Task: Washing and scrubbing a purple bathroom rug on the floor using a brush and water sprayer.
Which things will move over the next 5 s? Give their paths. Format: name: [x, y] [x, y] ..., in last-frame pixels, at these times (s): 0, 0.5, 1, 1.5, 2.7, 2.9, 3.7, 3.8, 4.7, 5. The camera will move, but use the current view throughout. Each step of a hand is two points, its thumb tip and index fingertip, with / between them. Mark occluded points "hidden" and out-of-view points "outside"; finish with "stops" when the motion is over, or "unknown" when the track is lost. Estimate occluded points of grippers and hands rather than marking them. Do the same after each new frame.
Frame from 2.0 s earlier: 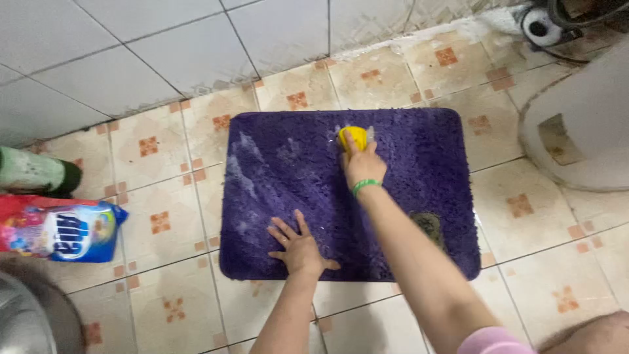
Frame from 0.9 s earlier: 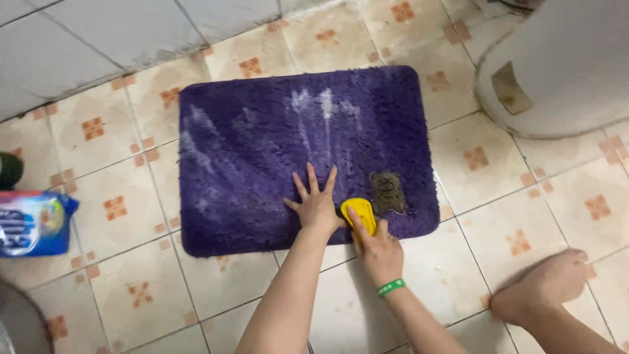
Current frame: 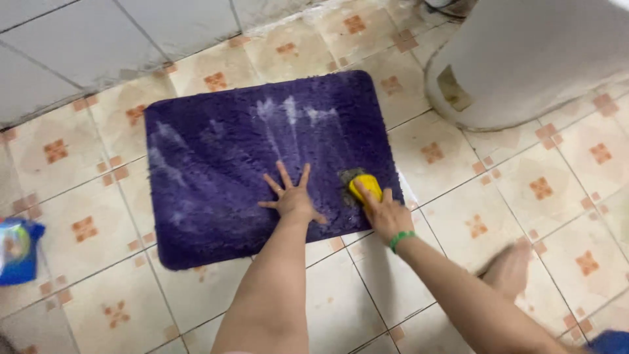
yellow scrub brush: [366, 191] [349, 122] [360, 180] [347, 187] [360, 110] [378, 157] [365, 107] [362, 80] [380, 153] [385, 141]
left hand: [324, 224]/[305, 163] [323, 230]/[303, 167] [320, 223]/[301, 162] [323, 214]/[327, 171] [343, 186]/[321, 156] [343, 184]/[321, 155] stops
right hand: [366, 210]/[357, 183] [349, 137]/[340, 108] [405, 225]/[384, 203] [365, 207]/[358, 173] [359, 126]/[356, 99] [376, 163]/[371, 139] [361, 117]/[364, 91] [357, 89]/[361, 64] [399, 154]/[408, 140] [395, 142]/[398, 123]

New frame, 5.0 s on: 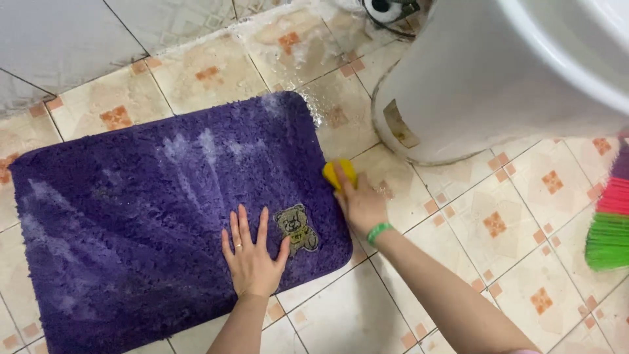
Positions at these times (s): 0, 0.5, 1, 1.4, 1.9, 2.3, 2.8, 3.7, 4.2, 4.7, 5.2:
yellow scrub brush: [340, 175] [377, 145] [302, 158] [299, 176] [261, 120] [251, 146] [278, 206] [167, 124] [196, 203] [169, 216] [111, 177]
left hand: [286, 238]/[262, 208] [286, 237]/[262, 207] [282, 239]/[257, 208] [282, 238]/[256, 207] [282, 242]/[256, 209] [283, 245]/[255, 213] [281, 246]/[246, 214] [287, 247]/[253, 216] [209, 271]/[193, 251] [190, 278]/[108, 251] [191, 283]/[113, 251]
right hand: [350, 182]/[352, 159] [362, 156]/[379, 132] [295, 175]/[294, 145] [295, 198]/[287, 166] [253, 138]/[249, 105] [245, 162]/[234, 136] [270, 227]/[257, 200] [160, 144]/[140, 121] [186, 234]/[160, 212] [160, 241]/[130, 223] [105, 201]/[75, 180]

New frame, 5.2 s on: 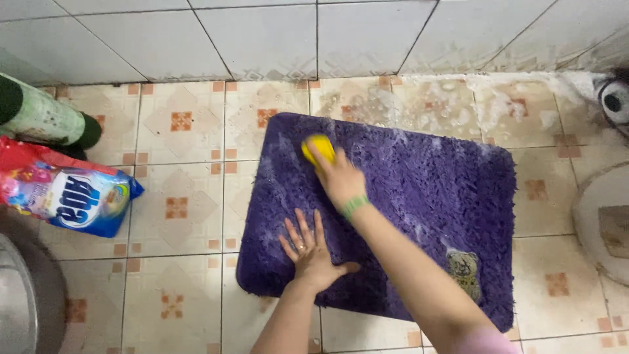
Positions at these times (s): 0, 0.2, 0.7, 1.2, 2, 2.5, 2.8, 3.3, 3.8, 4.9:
yellow scrub brush: [318, 151] [343, 214] [307, 167] [279, 112] [263, 166] [274, 133] [291, 157] [310, 116] [351, 141] [364, 245]
left hand: [359, 268]/[312, 211] [358, 267]/[311, 211] [356, 267]/[308, 210] [360, 269]/[312, 213] [352, 253]/[320, 216] [356, 265]/[311, 206] [355, 268]/[310, 207] [355, 264]/[311, 204] [353, 262]/[309, 204] [276, 256]/[256, 232]
right hand: [319, 170]/[312, 146] [336, 226]/[328, 200] [308, 185]/[301, 163] [277, 126]/[270, 99] [269, 185]/[252, 161] [274, 149]/[261, 125] [295, 175]/[284, 150] [310, 135]/[305, 110] [349, 155]/[346, 131] [350, 256]/[370, 261]

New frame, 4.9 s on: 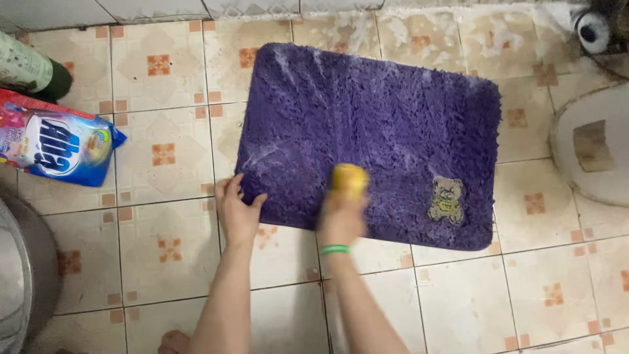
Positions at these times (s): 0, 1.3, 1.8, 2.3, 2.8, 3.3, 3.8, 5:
purple bath rug with gray backing: [370, 148] [372, 148] [425, 105] outside [399, 171] [382, 185] [386, 173] [386, 173]
yellow scrub brush: [348, 183] [438, 218] [424, 184] [409, 96] [468, 176] [511, 234] [369, 240] [360, 200]
left hand: [264, 197]/[242, 175] [241, 171]/[229, 165] outside outside [365, 275]/[386, 263] [367, 307]/[373, 288] [346, 226]/[332, 198] [347, 216]/[333, 190]
right hand: [335, 193]/[354, 198] [428, 237]/[437, 213] [423, 192]/[433, 174] [435, 84]/[401, 90] [406, 204]/[392, 209] [496, 234]/[491, 225] [366, 256]/[360, 231] [358, 215]/[348, 191]

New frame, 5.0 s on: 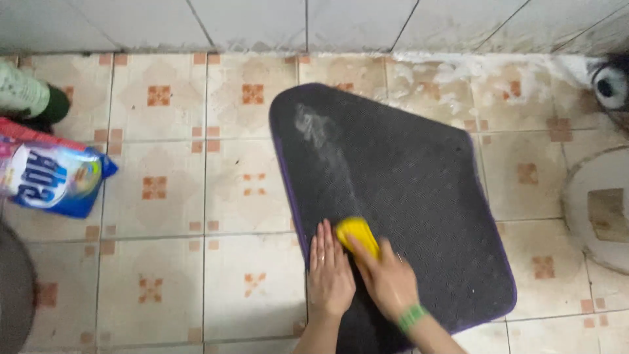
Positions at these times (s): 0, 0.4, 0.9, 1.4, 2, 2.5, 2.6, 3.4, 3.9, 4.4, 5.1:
yellow scrub brush: [358, 239] [302, 146] [285, 115] [355, 172] [373, 227] [385, 247] [397, 264] [463, 196] [458, 181] [480, 197] [378, 134]
left hand: [342, 254]/[330, 224] [344, 257]/[331, 229] [345, 254]/[331, 226] [345, 252]/[329, 224] [341, 252]/[326, 223] [351, 235]/[339, 207] [361, 234]/[348, 202] [359, 219]/[352, 190] [358, 218]/[351, 189] [359, 218]/[354, 189] [369, 218]/[356, 190]
right hand: [354, 255]/[346, 228] [308, 174]/[299, 149] [288, 140]/[279, 114] [353, 195]/[349, 168] [368, 245]/[369, 217] [379, 267]/[381, 236] [388, 281]/[390, 250] [437, 214]/[455, 196] [433, 199]/[448, 173] [456, 215]/[482, 209] [373, 163]/[373, 137]

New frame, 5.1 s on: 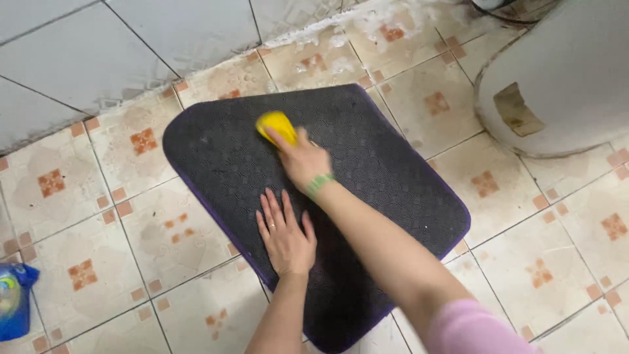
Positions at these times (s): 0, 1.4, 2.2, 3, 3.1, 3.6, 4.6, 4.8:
yellow scrub brush: [277, 130] [269, 136] [249, 176] [256, 270] [280, 299] [251, 258] [436, 178] [430, 168]
left hand: [304, 212]/[281, 192] [294, 211]/[274, 191] [247, 244]/[218, 219] [195, 240]/[185, 201] [194, 243]/[183, 197] [173, 210]/[164, 162] [201, 196]/[170, 195] [200, 176]/[201, 174]
right hand: [288, 158]/[274, 135] [276, 166]/[263, 137] [254, 207]/[241, 181] [268, 293]/[243, 271] [284, 310]/[257, 290] [264, 282]/[242, 260] [425, 195]/[452, 172] [424, 184]/[444, 164]

